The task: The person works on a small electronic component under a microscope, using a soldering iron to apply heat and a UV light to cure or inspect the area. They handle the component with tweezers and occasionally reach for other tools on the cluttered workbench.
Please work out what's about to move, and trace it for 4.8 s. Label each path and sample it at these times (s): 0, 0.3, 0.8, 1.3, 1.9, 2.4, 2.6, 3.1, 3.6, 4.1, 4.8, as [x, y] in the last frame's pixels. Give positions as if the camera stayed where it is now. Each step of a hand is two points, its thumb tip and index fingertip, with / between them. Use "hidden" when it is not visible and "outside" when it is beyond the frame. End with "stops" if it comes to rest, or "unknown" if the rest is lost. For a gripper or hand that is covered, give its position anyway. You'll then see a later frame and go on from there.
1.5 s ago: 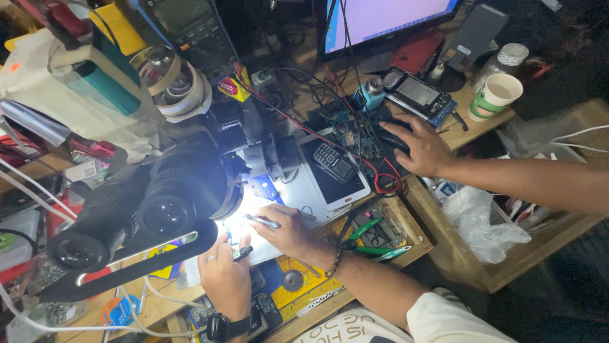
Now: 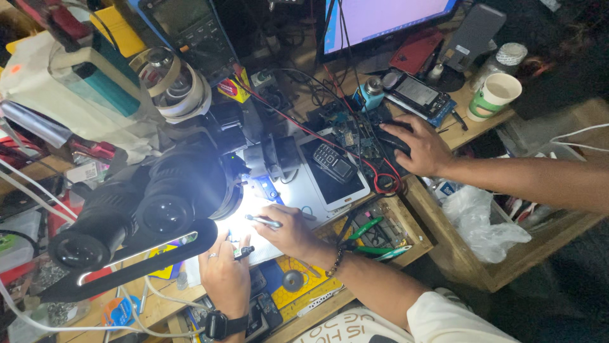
left hand: [247, 239]/[233, 251] [247, 239]/[234, 253] [247, 239]/[234, 251] [245, 238]/[230, 244] [245, 237]/[229, 239] [247, 239]/[233, 243] stops

